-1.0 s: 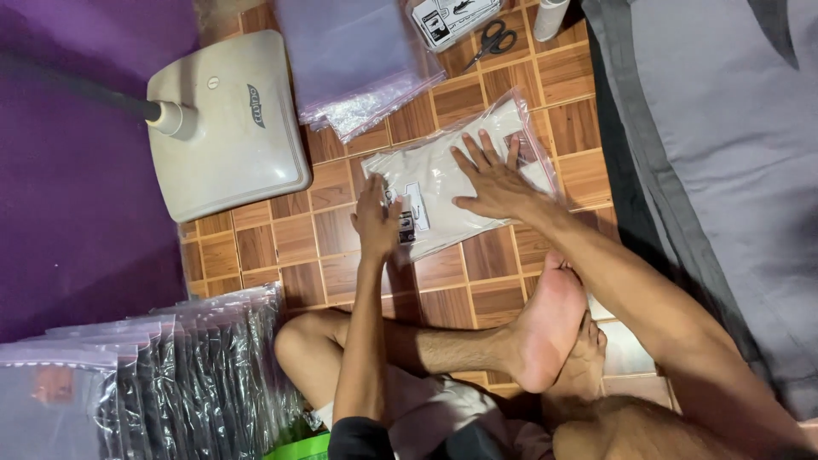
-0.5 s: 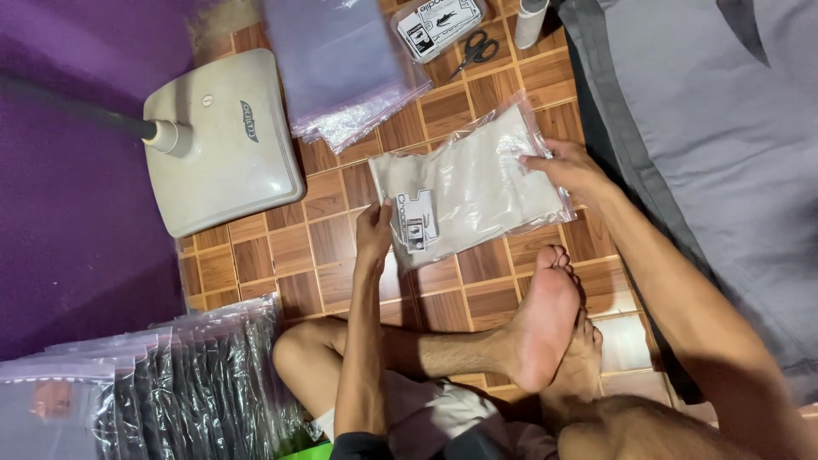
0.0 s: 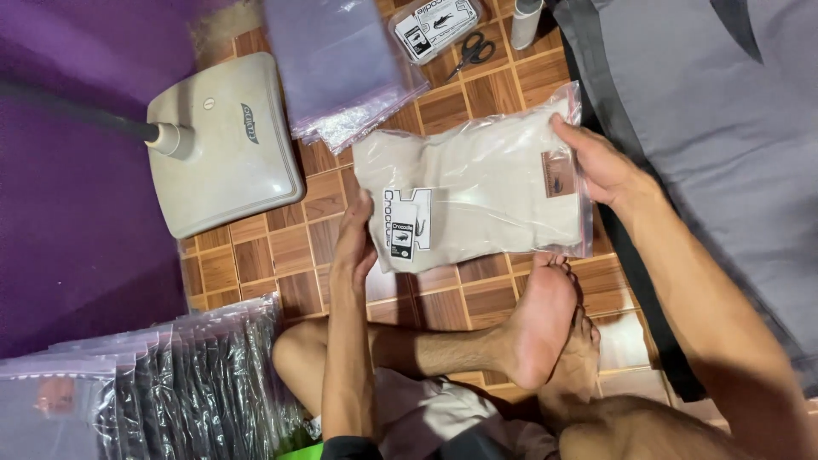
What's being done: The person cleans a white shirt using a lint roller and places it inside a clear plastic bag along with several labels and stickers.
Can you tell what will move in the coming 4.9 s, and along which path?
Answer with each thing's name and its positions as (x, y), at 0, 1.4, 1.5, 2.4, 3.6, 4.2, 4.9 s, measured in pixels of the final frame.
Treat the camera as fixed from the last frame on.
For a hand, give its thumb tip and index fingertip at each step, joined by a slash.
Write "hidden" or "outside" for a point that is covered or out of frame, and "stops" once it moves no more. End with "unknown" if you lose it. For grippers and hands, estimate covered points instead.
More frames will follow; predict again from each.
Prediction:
folded cream garment in clear plastic bag: (470, 188) (446, 260) (446, 259) (468, 185) (473, 186) (476, 190) (471, 194)
left hand: (361, 197)/(374, 192) (354, 248)/(377, 228) (352, 247)/(374, 227) (423, 217)/(404, 188) (424, 208)/(406, 181) (438, 195)/(416, 162) (437, 196)/(418, 163)
right hand: (556, 122)/(542, 129) (449, 232)/(452, 228) (454, 209)/(462, 203) (466, 194)/(477, 149) (467, 187)/(475, 146) (468, 175)/(480, 130) (465, 178)/(482, 137)

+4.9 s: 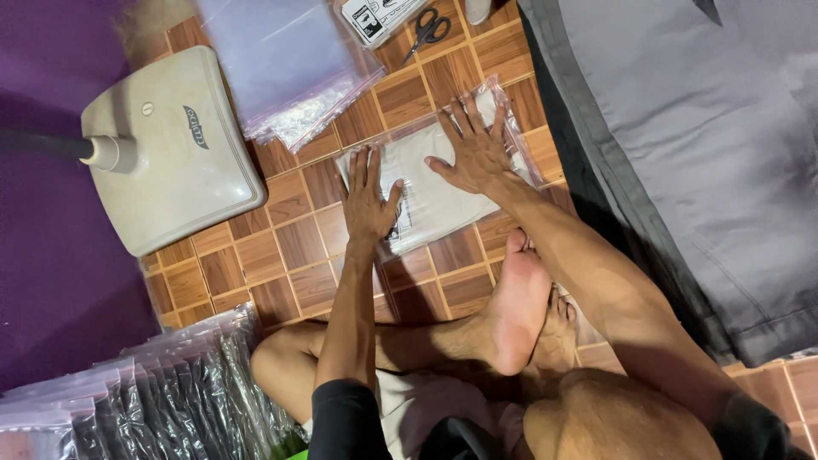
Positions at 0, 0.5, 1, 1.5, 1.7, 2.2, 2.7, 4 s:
folded cream garment in clear plastic bag: (437, 175) (445, 168) (447, 172) (440, 161) (440, 158) (431, 161) (430, 167) (82, 389)
left hand: (402, 181)/(377, 148) (398, 179)/(371, 145) (385, 177)/(357, 150) (430, 215)/(407, 177) (436, 219)/(407, 176) (444, 243)/(403, 174) (363, 238)/(350, 232) outside
right hand: (429, 160)/(442, 114) (450, 139)/(461, 92) (467, 131)/(478, 92) (457, 185)/(466, 138) (455, 186)/(466, 138) (449, 185)/(461, 137) (527, 163)/(542, 143) (114, 282)/(69, 246)

